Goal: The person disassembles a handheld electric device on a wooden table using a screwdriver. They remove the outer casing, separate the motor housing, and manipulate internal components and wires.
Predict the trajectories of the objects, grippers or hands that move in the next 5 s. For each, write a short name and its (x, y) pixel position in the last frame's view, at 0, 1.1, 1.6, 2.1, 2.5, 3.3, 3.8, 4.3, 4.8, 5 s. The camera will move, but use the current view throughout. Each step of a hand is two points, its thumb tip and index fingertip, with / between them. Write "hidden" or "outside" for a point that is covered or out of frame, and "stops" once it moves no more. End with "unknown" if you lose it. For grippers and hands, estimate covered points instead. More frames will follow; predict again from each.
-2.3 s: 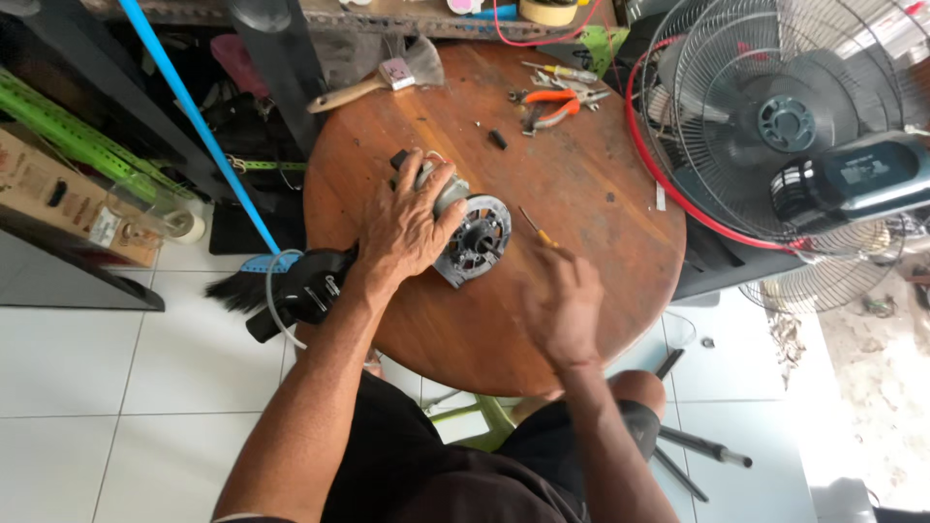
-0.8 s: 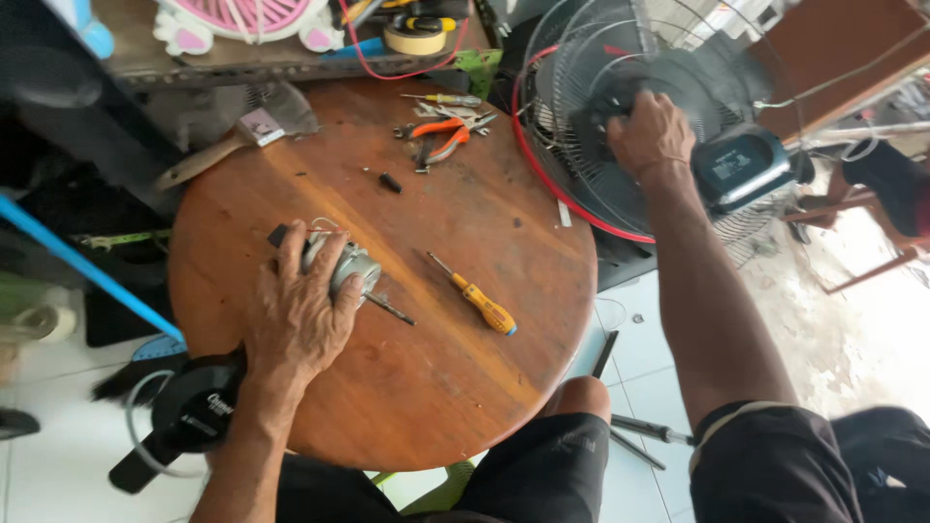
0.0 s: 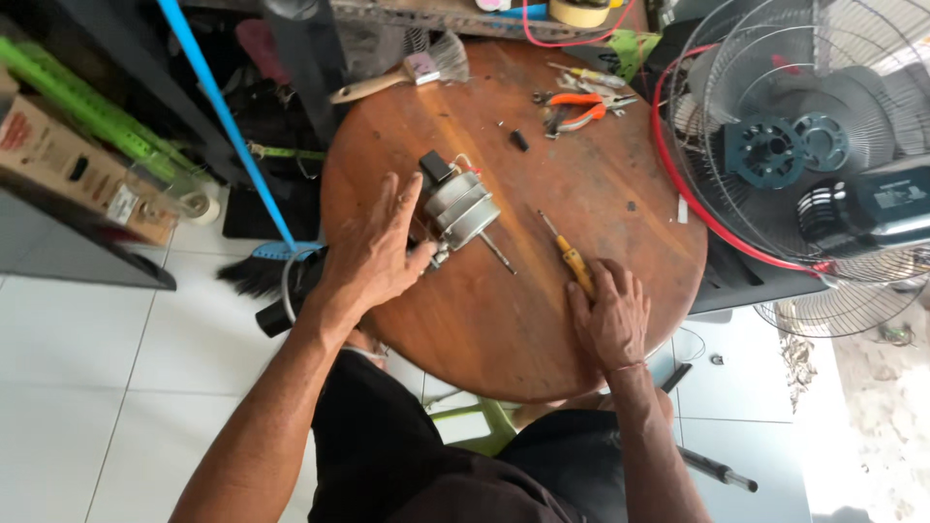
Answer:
fan motor with black neck mount: (448, 218) (445, 215) (454, 216) (456, 216) (455, 219) (429, 251) (417, 245) (440, 200) (471, 214) (468, 242)
yellow-handled screwdriver: (570, 256) (570, 256) (570, 256) (570, 256) (570, 256) (570, 256) (570, 256) (596, 262) (623, 275) (573, 248)
left hand: (434, 250)/(422, 172) (432, 275)/(400, 201) (470, 253)/(437, 161) (467, 251)/(445, 162) (470, 251)/(443, 166) (260, 370)/(262, 341) (281, 292)/(301, 282) (423, 107)/(394, 94) (520, 166)/(500, 163) (514, 195)/(497, 189)
right hand: (570, 286)/(589, 262) (499, 257)/(506, 255) (495, 262)/(503, 252) (495, 264)/(500, 261) (493, 259)/(498, 258) (548, 272)/(556, 248) (573, 284)/(580, 259) (593, 281)/(602, 263) (610, 258)/(662, 239) (587, 206)/(619, 167)

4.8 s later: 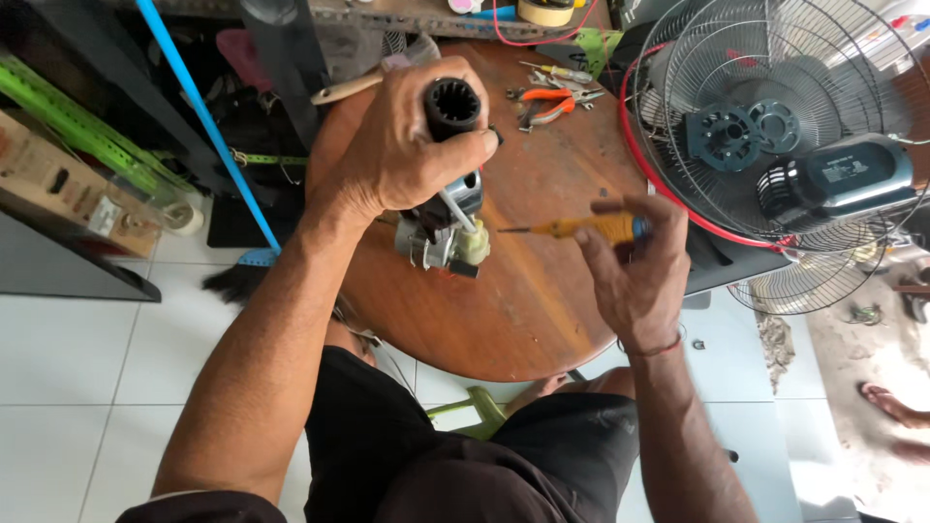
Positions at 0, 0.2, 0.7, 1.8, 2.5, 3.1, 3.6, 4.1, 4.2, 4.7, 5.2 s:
fan motor with black neck mount: (450, 196) (448, 223) (455, 213) (463, 180) (463, 210) (467, 194) (463, 199) (464, 193) stops
yellow-handled screwdriver: (584, 228) (516, 203) (439, 153) (405, 147) (387, 134) (369, 121) (369, 110) (375, 126) (380, 132) (384, 137) (408, 144)
left hand: (489, 138)/(471, 136) (484, 163)/(469, 158) (455, 187)/(447, 176) (452, 190)/(444, 178) (453, 204)/(444, 184) (457, 200)/(439, 179) (456, 197)/(438, 183) (461, 198)/(439, 180) (463, 197)/(446, 175) (463, 199)/(443, 177) (465, 191)/(448, 175)
right hand: (580, 228)/(626, 207) (554, 176)/(582, 139) (479, 155)/(501, 110) (475, 170)/(481, 123) (477, 182)/(473, 165) (491, 186)/(502, 145) (486, 190)/(486, 152) (497, 203)/(484, 175) (502, 199)/(486, 172) (508, 185)/(483, 163) (505, 207)/(491, 173)

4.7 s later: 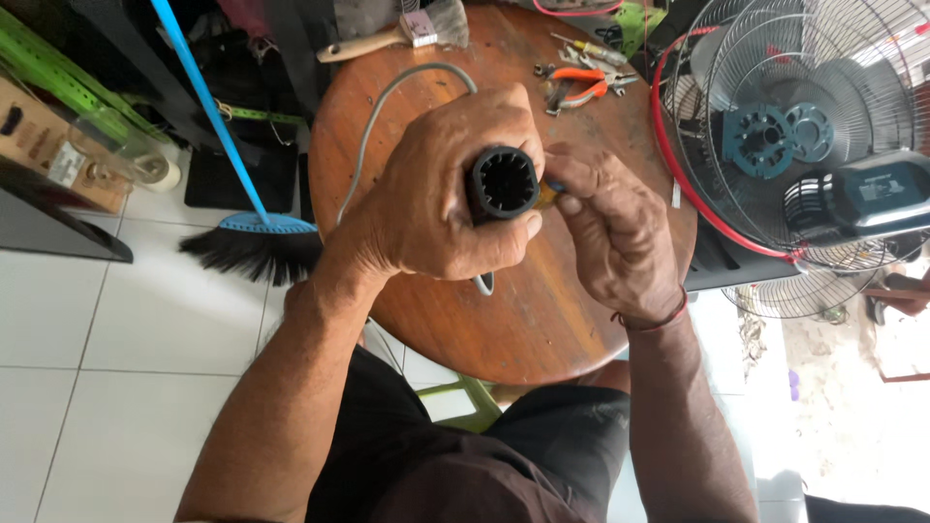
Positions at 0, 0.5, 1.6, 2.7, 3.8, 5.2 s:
left hand: (528, 215)/(508, 188) (530, 206)/(514, 186) (534, 210)/(507, 196) (533, 202)/(512, 190) (543, 199)/(517, 185) (545, 199)/(517, 188)
right hand: (567, 195)/(540, 167) (557, 218)/(545, 177) (552, 214)/(529, 174) (534, 200)/(546, 168) (534, 202)/(545, 170) (547, 193)/(553, 169)

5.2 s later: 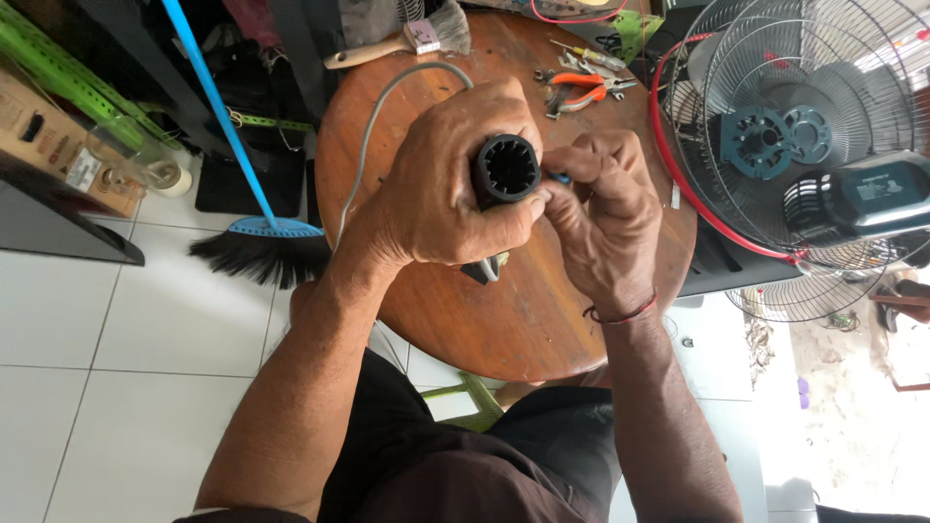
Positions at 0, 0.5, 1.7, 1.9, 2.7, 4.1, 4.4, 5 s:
yellow-handled screwdriver: (558, 177) (557, 171) (554, 167) (554, 164) (557, 162) (555, 170) (560, 166) (598, 168)
right hand: (542, 186)/(548, 164) (537, 190)/(541, 160) (550, 183)/(546, 148) (544, 183)/(544, 147) (551, 180)/(548, 134) (549, 188)/(549, 148) (543, 187)/(541, 143) (631, 155)/(630, 112)

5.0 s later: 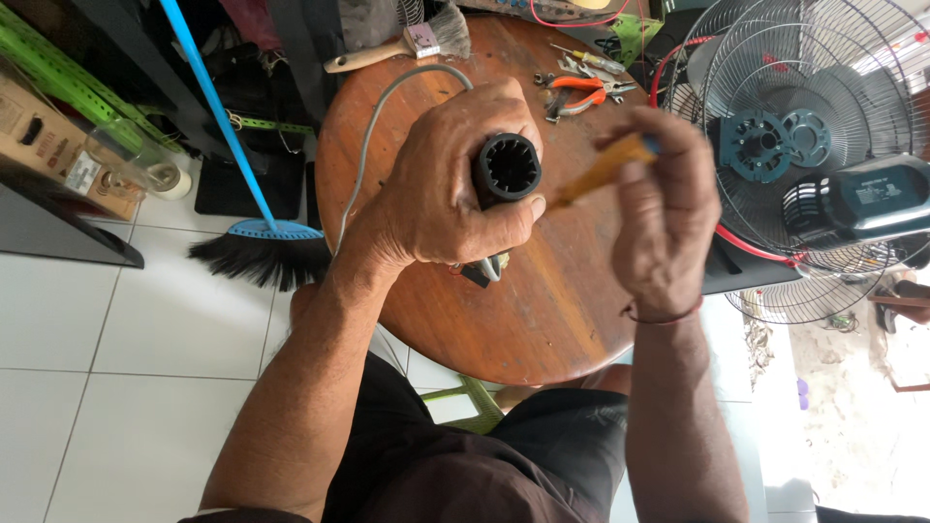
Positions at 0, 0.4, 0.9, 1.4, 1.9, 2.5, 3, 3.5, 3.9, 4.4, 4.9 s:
fan motor with black neck mount: (504, 177) (492, 214) (504, 206) (498, 205) (503, 202) (484, 217) (420, 194) (404, 167) (436, 231) (452, 248) (485, 241)
yellow-handled screwdriver: (599, 174) (533, 225) (514, 216) (541, 180) (532, 218) (509, 235) (497, 239) (487, 242) (524, 265) (581, 244) (654, 218)
left hand: (538, 201)/(513, 178) (546, 152)/(512, 144) (544, 146)/(515, 133) (546, 136)/(510, 129) (545, 111)/(508, 112) (553, 83)/(506, 78) outside/(369, 7) (240, 36)/(244, 65) (286, 243)/(292, 263) (334, 308)/(352, 320) (407, 336)/(410, 363)
right hand: (632, 162)/(631, 119) (505, 231)/(501, 226) (505, 230)/(518, 231) (539, 190)/(534, 187) (500, 230)/(507, 209) (491, 245)/(495, 198) (461, 237)/(476, 178) (452, 250)/(478, 192) (521, 271)/(519, 233) (531, 168)/(538, 169) (639, 192)/(637, 170)

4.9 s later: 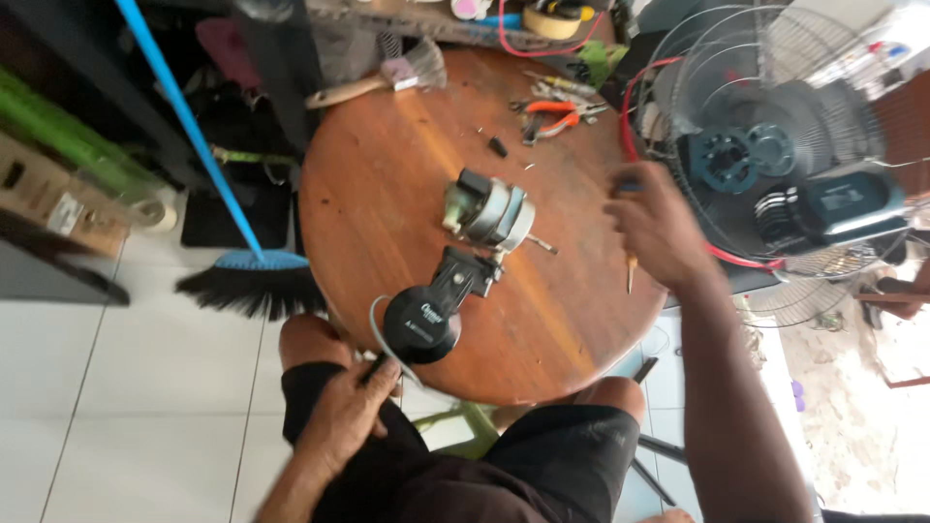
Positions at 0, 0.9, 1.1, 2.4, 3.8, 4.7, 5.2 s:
fan motor with black neck mount: (468, 261) (481, 247) stops
yellow-handled screwdriver: (629, 232) (572, 289) (570, 286) (531, 284) (538, 281) (549, 281) (553, 278)
left hand: (394, 361)/(398, 387) (507, 296)/(460, 252) (504, 294)/(462, 256) (492, 304)/(462, 250) (504, 293)/(460, 251) stops
right hand: (613, 208)/(611, 187) (589, 284)/(598, 268) (585, 280)/(596, 266) (542, 299)/(547, 296) (554, 285)/(566, 275) (563, 262)/(573, 273) (565, 257)/(571, 271)

